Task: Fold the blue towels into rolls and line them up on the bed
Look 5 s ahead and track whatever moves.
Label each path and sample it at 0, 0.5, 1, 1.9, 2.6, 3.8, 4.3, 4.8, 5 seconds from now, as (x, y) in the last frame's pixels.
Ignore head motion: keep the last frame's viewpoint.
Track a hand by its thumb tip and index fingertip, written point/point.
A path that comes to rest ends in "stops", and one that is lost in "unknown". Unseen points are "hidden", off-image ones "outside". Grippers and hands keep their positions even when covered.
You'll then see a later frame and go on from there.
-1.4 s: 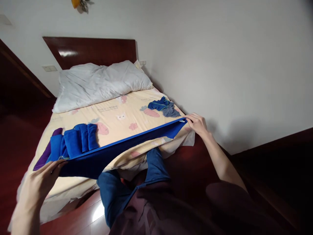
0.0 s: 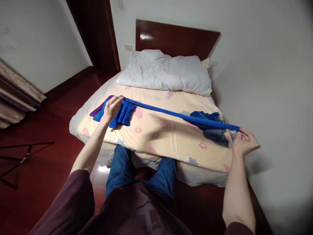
blue towel: (179, 116) (166, 133) stops
left hand: (121, 102)/(123, 100) (128, 137)/(131, 136) (127, 142)/(129, 140) (157, 137)/(158, 131) (152, 137)/(152, 131) (183, 147)/(184, 141) (161, 130)/(162, 125) (145, 121)/(145, 116) (142, 119)/(143, 115)
right hand: (236, 132)/(238, 130) (200, 147)/(200, 152) (203, 157)/(201, 156) (165, 137)/(166, 131) (172, 140)/(173, 135) (193, 145)/(198, 142) stops

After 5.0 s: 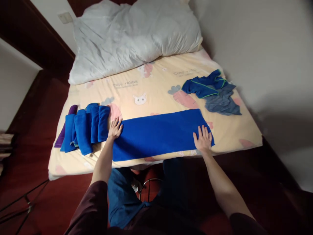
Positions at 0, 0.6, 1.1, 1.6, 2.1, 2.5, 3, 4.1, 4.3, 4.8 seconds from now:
left hand: (122, 124)/(122, 118) (128, 139)/(124, 132) (128, 139)/(125, 130) (129, 138)/(126, 130) (127, 141)/(124, 133) (116, 173)/(111, 164) (123, 185)/(116, 176) stops
right hand: (195, 134)/(199, 126) (179, 131)/(181, 124) (171, 122)/(171, 115) (192, 113)/(194, 106) (199, 140)/(203, 132) (195, 162)/(202, 155) (169, 179)/(173, 168) (164, 158)/(162, 157) (163, 155)/(161, 154) (165, 153)/(162, 151)

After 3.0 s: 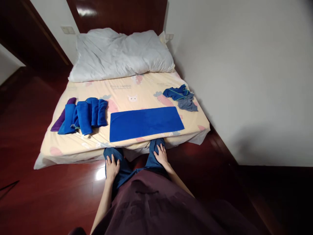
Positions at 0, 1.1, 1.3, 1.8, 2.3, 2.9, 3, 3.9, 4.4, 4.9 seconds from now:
blue towel: (146, 123) (146, 123) (146, 123) (146, 123) (147, 122) (146, 121) (146, 121) (151, 118) (152, 110) (142, 103)
left hand: (118, 159)/(112, 155) (119, 158)/(112, 154) (119, 158)/(112, 153) (120, 158)/(112, 154) (146, 110)/(147, 110) (151, 110)/(148, 108) (150, 109)/(148, 108) (148, 101)/(149, 101) (133, 93)/(133, 90) (113, 91)/(109, 90)
right hand: (155, 151)/(157, 145) (151, 135)/(150, 134) (151, 133)/(149, 133) (152, 133)/(150, 132) (153, 134)/(150, 132) (153, 134)/(151, 132) (153, 134)/(151, 132) (160, 133)/(158, 135) (187, 121)/(183, 120) (171, 90)/(174, 88)

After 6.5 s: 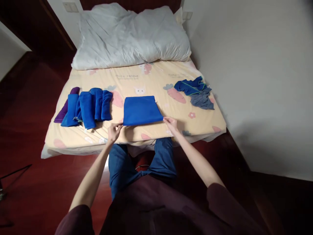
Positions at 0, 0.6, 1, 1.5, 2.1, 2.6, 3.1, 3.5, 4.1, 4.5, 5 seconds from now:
blue towel: (142, 110) (142, 120) (142, 122) (142, 123) (143, 122) (143, 122) (143, 116) stops
left hand: (123, 124)/(122, 122) (126, 137)/(124, 135) (128, 130)/(126, 130) (127, 105)/(125, 107) (126, 103)/(124, 104) (128, 104)/(127, 104) (130, 98)/(128, 96) (137, 105)/(134, 100) (140, 115)/(139, 109) (141, 125)/(141, 118) (130, 139)/(128, 131)
right hand: (162, 118)/(164, 119) (161, 133)/(164, 131) (158, 128)/(160, 127) (152, 106)/(154, 106) (155, 102)/(155, 103) (154, 102)/(154, 102) (152, 97)/(153, 96) (146, 106)/(148, 100) (147, 115)/(149, 108) (148, 123)/(149, 115) (156, 134)/(157, 126)

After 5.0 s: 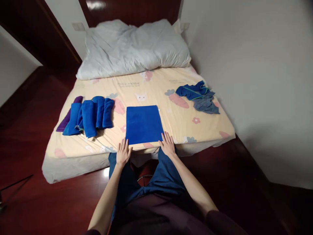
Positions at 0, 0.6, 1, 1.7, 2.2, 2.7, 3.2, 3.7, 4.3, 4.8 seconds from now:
left hand: (132, 148)/(129, 139) (125, 159)/(125, 151) (126, 153)/(125, 149) (127, 141)/(126, 144) (127, 142)/(124, 143) (128, 154)/(127, 148) (127, 152)/(130, 147) (127, 151)/(130, 146) (127, 145)/(127, 146) (126, 143)/(127, 144)
right hand: (159, 142)/(160, 134) (168, 151)/(166, 145) (167, 147)/(166, 144) (163, 140)/(164, 139) (164, 138)/(165, 140) (165, 149)/(164, 145) (164, 148)/(160, 142) (166, 147)/(161, 142) (164, 142)/(164, 143) (165, 139)/(164, 139)

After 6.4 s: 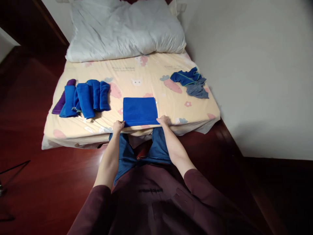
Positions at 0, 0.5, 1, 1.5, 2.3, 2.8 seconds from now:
left hand: (124, 121)/(123, 124) (129, 128)/(130, 122) (125, 126)/(129, 120) (123, 131)/(128, 126) (122, 125)/(123, 128) (123, 124)/(122, 126)
right hand: (157, 119)/(160, 119) (154, 125)/(152, 120) (155, 124)/(152, 119) (160, 125)/(154, 122) (159, 121)/(157, 123) (158, 119)/(157, 122)

